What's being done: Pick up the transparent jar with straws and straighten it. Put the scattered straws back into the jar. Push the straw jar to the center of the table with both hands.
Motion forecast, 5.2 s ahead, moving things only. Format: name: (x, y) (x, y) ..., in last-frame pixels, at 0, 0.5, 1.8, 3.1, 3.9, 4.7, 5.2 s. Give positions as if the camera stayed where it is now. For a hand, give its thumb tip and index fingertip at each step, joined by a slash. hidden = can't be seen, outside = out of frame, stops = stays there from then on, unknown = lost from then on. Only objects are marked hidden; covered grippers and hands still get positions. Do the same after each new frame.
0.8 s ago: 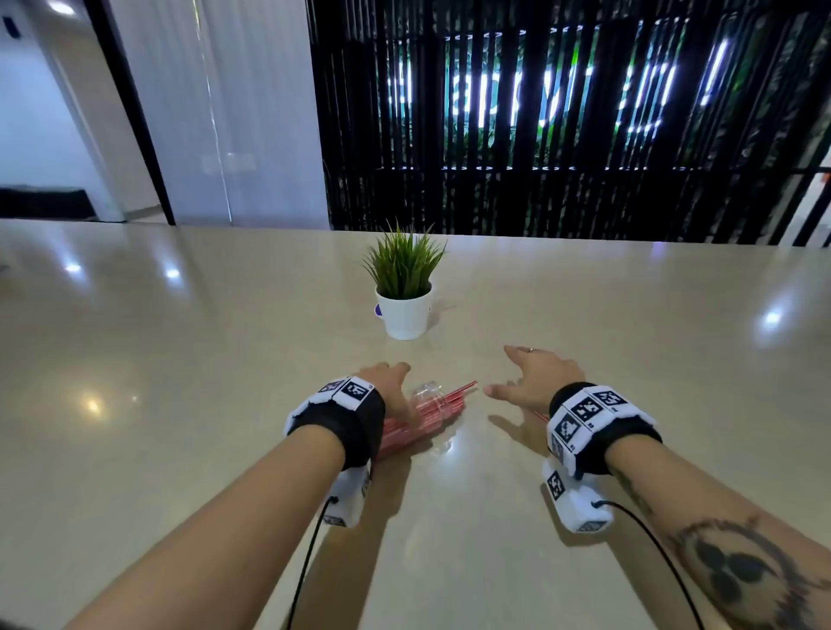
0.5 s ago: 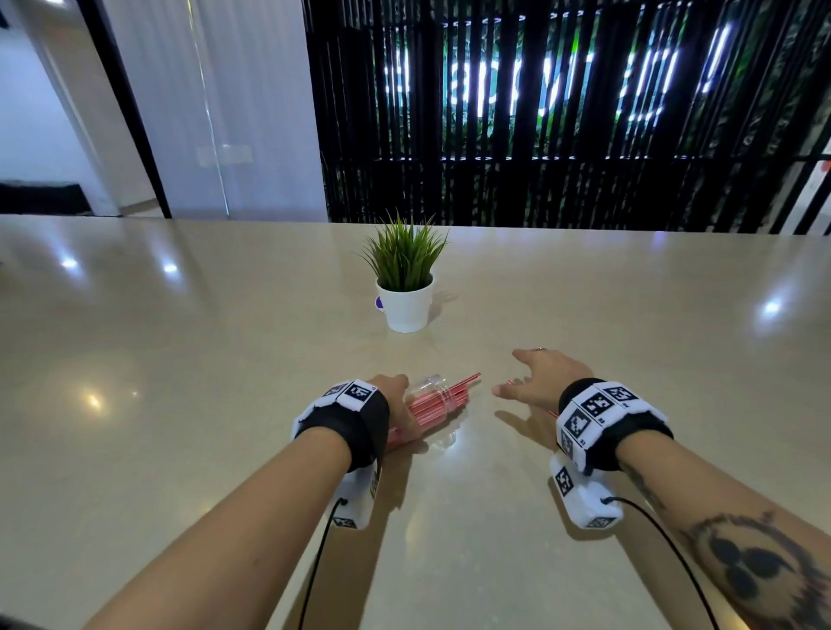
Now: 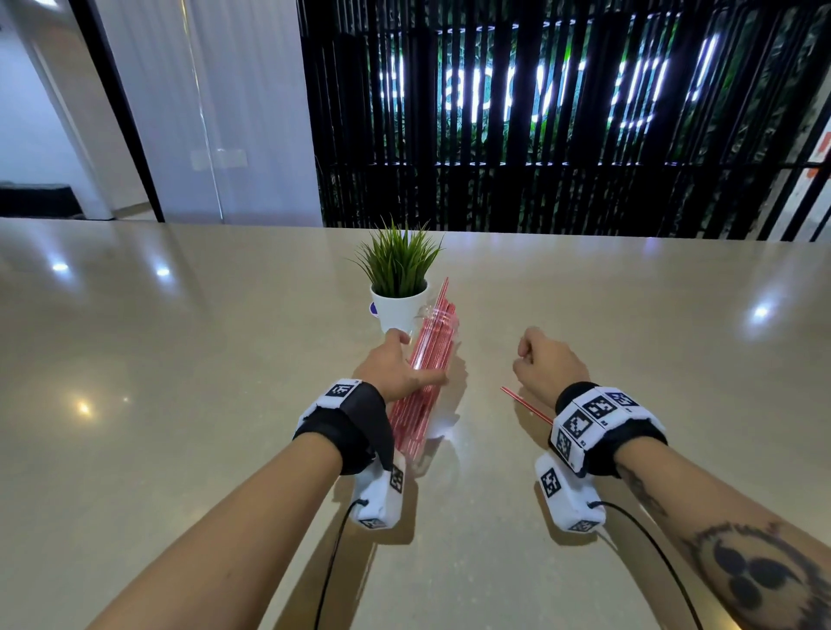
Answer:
transparent jar of red straws: (423, 379) (449, 374) (455, 367) (489, 384) (453, 358) (450, 352) (456, 352)
single red striped straw: (527, 405) (527, 405) (533, 406) (548, 378) (497, 233) hidden hidden
left hand: (450, 377)/(412, 340) (488, 360)/(443, 323) (473, 352)/(441, 314) (508, 367)/(476, 333) (473, 354)/(439, 318) (469, 348)/(438, 310) (473, 342)/(440, 304)
right hand: (522, 362)/(520, 356) (467, 286)/(458, 276) (552, 421)/(557, 415) (559, 388)/(551, 392) (475, 253)/(476, 253) (469, 250)/(464, 253) (461, 360)/(463, 314)

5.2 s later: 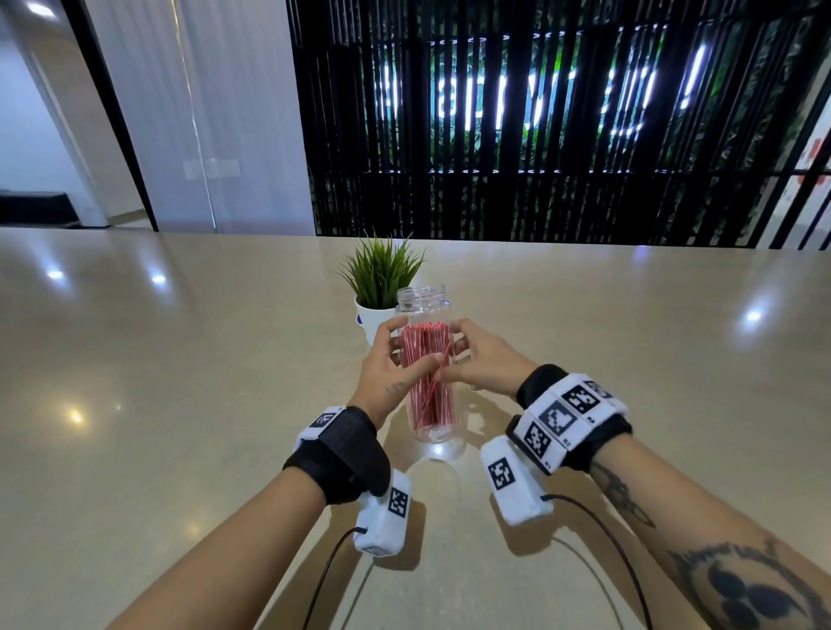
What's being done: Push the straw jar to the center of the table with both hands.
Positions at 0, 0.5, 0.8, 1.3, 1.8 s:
transparent jar of red straws: (428, 366) (434, 391) (438, 357) (447, 298) (458, 315)
left hand: (444, 356)/(414, 319) (445, 375)/(424, 330) (442, 352)/(428, 315) (445, 298)/(431, 272) (452, 323)/(445, 294)
right hand: (432, 374)/(437, 328) (429, 395)/(444, 349) (430, 363)/(456, 327) (444, 307)/(464, 295) (450, 328)/(472, 317)

